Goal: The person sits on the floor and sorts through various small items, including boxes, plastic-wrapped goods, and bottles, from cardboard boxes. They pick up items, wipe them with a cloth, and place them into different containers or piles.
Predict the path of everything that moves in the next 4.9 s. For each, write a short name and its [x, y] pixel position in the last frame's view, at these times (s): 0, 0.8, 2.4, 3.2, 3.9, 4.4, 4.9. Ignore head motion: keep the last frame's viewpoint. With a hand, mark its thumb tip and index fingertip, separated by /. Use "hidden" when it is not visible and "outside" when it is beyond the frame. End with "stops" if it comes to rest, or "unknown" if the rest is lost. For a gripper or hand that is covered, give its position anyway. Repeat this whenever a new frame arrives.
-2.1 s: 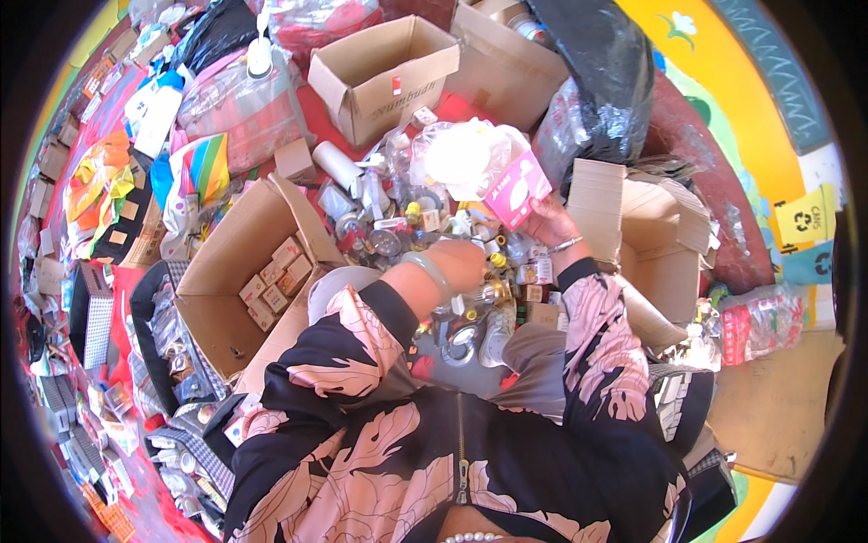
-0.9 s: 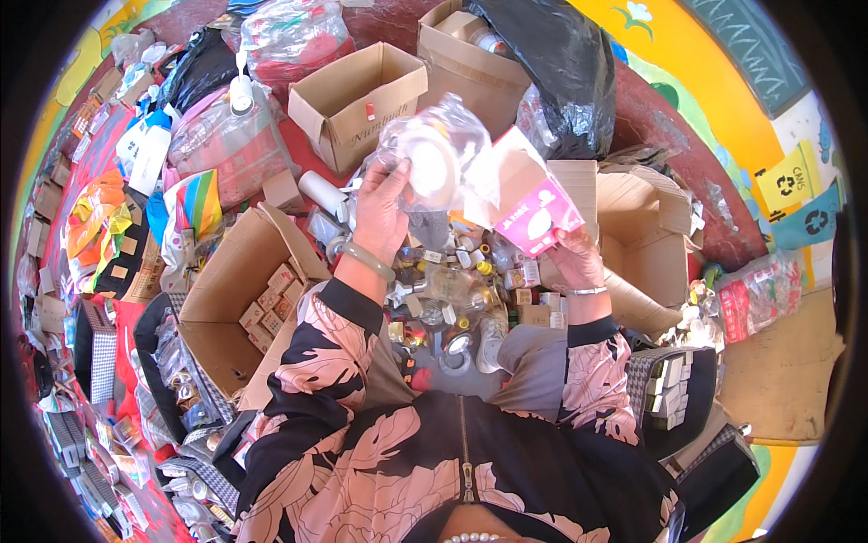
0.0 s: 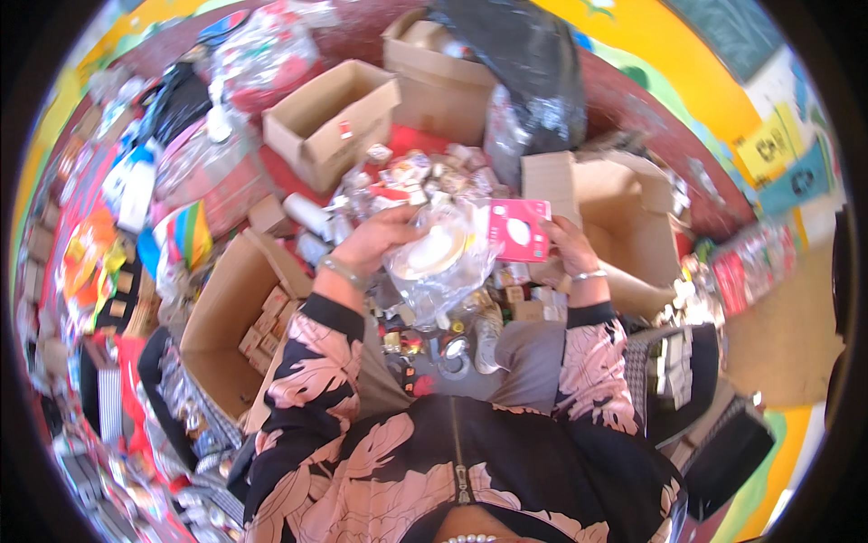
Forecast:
pink cardboard product box: [519, 229] [764, 302] hidden hidden hidden hidden hidden
white round item in clear plastic wrap: [438, 252] [444, 304] hidden hidden hidden hidden hidden
gray wiping cloth: hidden hidden [371, 226] [364, 212] [426, 287] hidden hidden
small orange box: hidden [453, 223] [453, 223] [449, 237] [457, 210] [626, 218] hidden
left hand: [421, 228]/[432, 222] [437, 275]/[433, 273] [335, 202]/[339, 194] [327, 196]/[337, 193] [446, 244]/[447, 228] [453, 293]/[437, 290] [470, 329]/[458, 322]
right hand: [542, 220]/[536, 219] [757, 363]/[754, 353] [642, 190]/[637, 180] [454, 248]/[461, 243] [475, 204]/[464, 210] [638, 227]/[637, 215] [623, 185]/[612, 178]

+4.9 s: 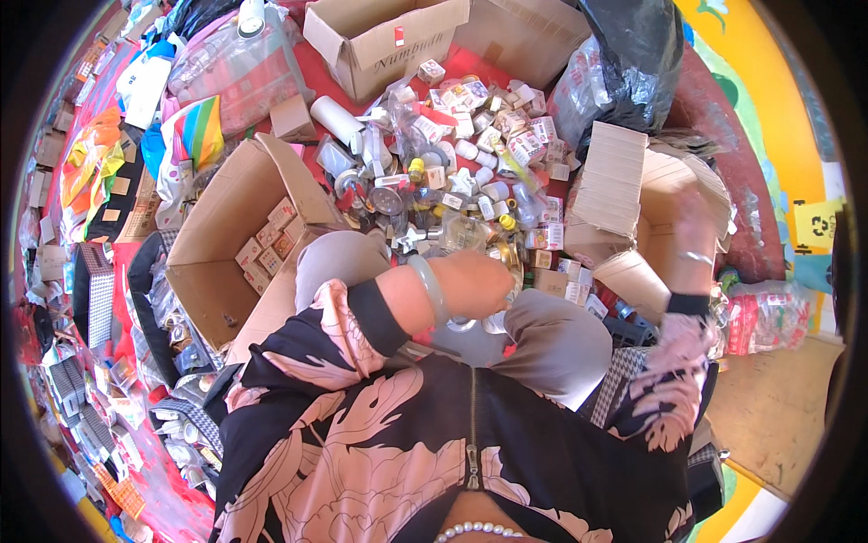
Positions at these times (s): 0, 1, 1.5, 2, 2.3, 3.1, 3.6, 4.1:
gray wiping cloth: hidden [425, 243] [468, 242] [477, 262] [487, 258] [503, 248] [491, 254] [496, 257]
white printed carton with barcode: [547, 225] [509, 178] [524, 182] [547, 220] [548, 215] [532, 208] [535, 194] [553, 184]
left hand: [504, 309]/[491, 294] [489, 294]/[487, 277] [507, 188]/[484, 163] [525, 218]/[526, 192] [532, 223]/[535, 186] [548, 203]/[530, 156] [543, 188]/[558, 191] [546, 228]/[509, 138]
right hand: [696, 201]/[687, 187] [507, 187]/[522, 172] [529, 228]/[551, 163] [551, 263]/[577, 195] [554, 257]/[576, 192] [558, 233]/[579, 172] [548, 242]/[567, 163] [592, 232]/[579, 152]

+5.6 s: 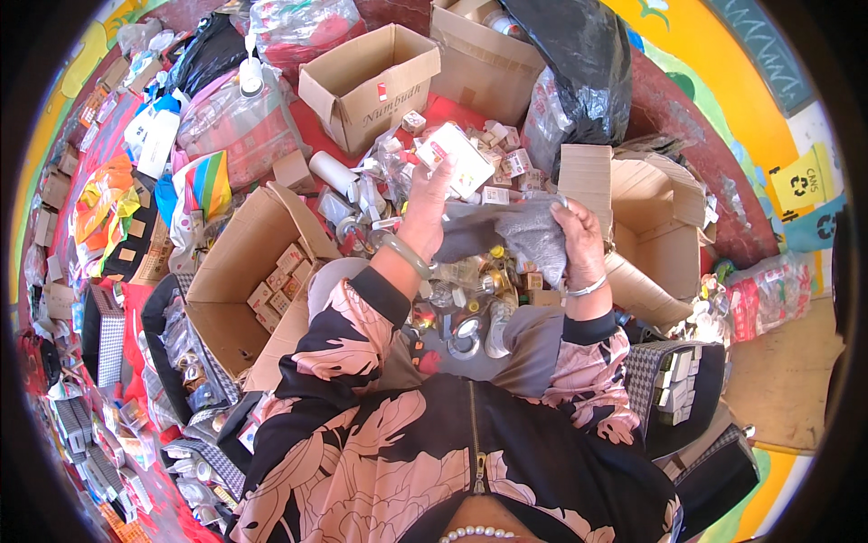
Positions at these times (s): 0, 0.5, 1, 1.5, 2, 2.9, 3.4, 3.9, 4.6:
gray wiping cloth: [522, 236] [509, 205] [517, 208] [582, 210] [527, 199] [551, 191] [492, 198] [527, 194] [488, 218]
white printed carton with barcode: [456, 160] [496, 204] [493, 229] [516, 214] [521, 249] [511, 216] [474, 212] [506, 229] hidden
left hand: [451, 155]/[446, 156] [465, 170]/[511, 180] [489, 201]/[517, 205] [519, 239]/[509, 170] [518, 274]/[514, 206] [484, 187]/[509, 190] [462, 174]/[490, 174] [500, 201]/[499, 183] [474, 187]/[497, 186]
right hand: [554, 207]/[549, 206] [504, 246]/[500, 208] [532, 192]/[527, 181] [597, 180]/[579, 172] [537, 193]/[527, 191] [557, 188]/[552, 176] [495, 222]/[508, 178] [530, 187]/[529, 185] [487, 210]/[520, 171]

